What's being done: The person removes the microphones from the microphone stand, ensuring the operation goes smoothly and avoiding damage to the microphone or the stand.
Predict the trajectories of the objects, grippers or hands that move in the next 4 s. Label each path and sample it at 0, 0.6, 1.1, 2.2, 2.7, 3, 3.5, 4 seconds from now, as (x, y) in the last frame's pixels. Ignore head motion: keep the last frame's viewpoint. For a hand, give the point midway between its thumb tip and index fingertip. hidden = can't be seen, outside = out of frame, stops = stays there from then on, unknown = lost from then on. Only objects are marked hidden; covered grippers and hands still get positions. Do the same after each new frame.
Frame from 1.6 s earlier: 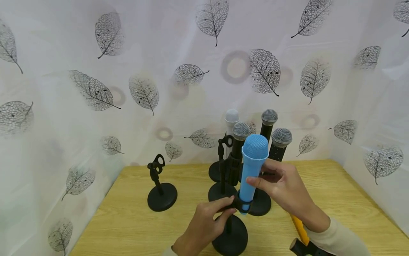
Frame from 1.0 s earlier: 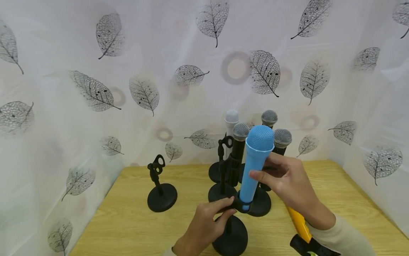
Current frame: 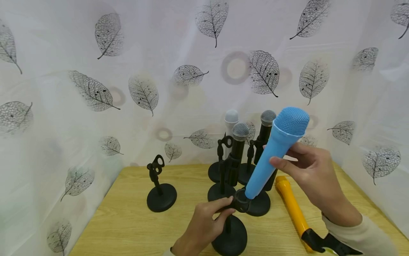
blue microphone: (273, 152) (286, 155) (296, 164) (307, 177) (309, 183) (311, 187) (312, 198) (312, 206)
black microphone stand with ring clip: (229, 224) (221, 225) (207, 224) (175, 223) (164, 223) (157, 222) (151, 220) (147, 219)
left hand: (235, 205) (225, 206) (210, 207) (172, 207) (159, 206) (151, 205) (145, 204) (140, 201)
right hand: (273, 151) (285, 153) (297, 161) (309, 166) (309, 170) (311, 174) (310, 181) (308, 190)

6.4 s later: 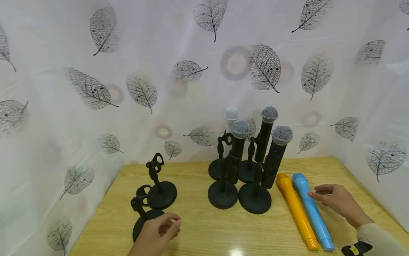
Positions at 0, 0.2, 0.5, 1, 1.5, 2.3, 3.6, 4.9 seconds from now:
black microphone with silver head: (236, 151) (236, 151) (236, 151) (236, 151) (236, 151) (235, 155) (233, 176) (233, 186)
black microphone stand with double-ring clip: (222, 184) (222, 184) (222, 184) (222, 184) (222, 184) (221, 188) (217, 209) (215, 218)
left hand: (181, 221) (195, 215) (207, 200) (217, 174) (225, 159) (226, 163) (223, 185) (222, 196)
right hand: (312, 191) (312, 190) (304, 190) (289, 193) (275, 197) (259, 197) (241, 185) (231, 182)

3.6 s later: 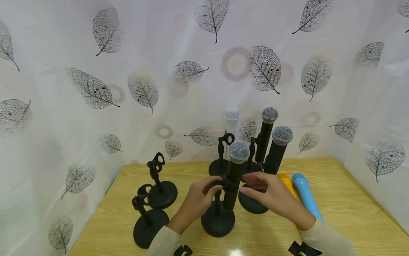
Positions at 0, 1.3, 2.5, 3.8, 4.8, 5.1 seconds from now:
black microphone with silver head: (234, 176) (233, 186) stops
black microphone stand with double-ring clip: (217, 208) (216, 217) stops
left hand: (223, 185) (222, 195) stops
right hand: (242, 184) (232, 181) stops

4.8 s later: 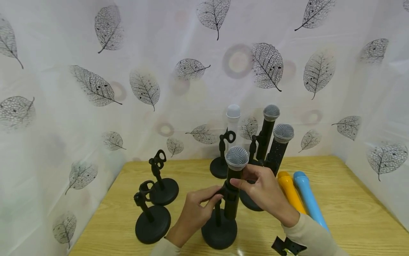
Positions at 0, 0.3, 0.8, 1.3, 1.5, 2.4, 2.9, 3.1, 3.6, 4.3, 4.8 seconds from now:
black microphone with silver head: (234, 183) (234, 183) (233, 183) (234, 178) (234, 177) (235, 172) (235, 169) (235, 168) (236, 166) stops
right hand: (231, 179) (230, 178) (230, 177) (233, 177) (234, 176) (233, 170) (233, 166) (234, 164) (235, 161) (233, 173) (233, 177)

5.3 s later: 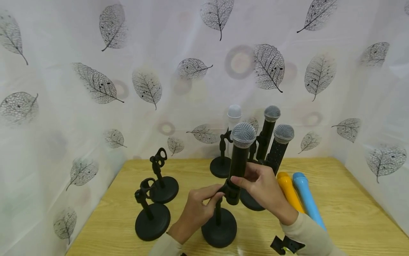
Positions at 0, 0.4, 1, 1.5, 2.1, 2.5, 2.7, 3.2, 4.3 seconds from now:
black microphone with silver head: (238, 164) (237, 163) (238, 161) (238, 159) (238, 156) (287, 101) (295, 101) (313, 111) (335, 146)
black microphone stand with double-ring clip: (219, 215) (219, 214) (219, 215) (219, 215) (218, 215) (219, 215) (220, 216) (220, 216) (211, 206)
left hand: (226, 191) (226, 191) (226, 191) (226, 191) (225, 191) (226, 191) (226, 191) (224, 195) (213, 192)
right hand: (231, 175) (231, 173) (232, 170) (231, 170) (234, 163) (270, 120) (277, 121) (299, 128) (335, 153)

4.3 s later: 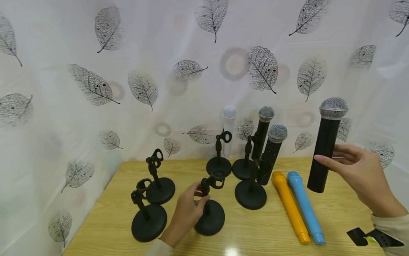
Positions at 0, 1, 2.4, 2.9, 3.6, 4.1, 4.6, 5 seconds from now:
black microphone with silver head: (326, 145) (324, 171) (323, 200) (321, 204) stops
black microphone stand with double-ring clip: (207, 206) (196, 185) (190, 174) (189, 172) stops
left hand: (209, 191) (196, 172) (189, 162) (188, 161) (188, 160) (186, 166) (201, 175) (215, 166)
right hand: (326, 151) (327, 171) (324, 199) (323, 203) (322, 205) (323, 203) (326, 190) (298, 193)

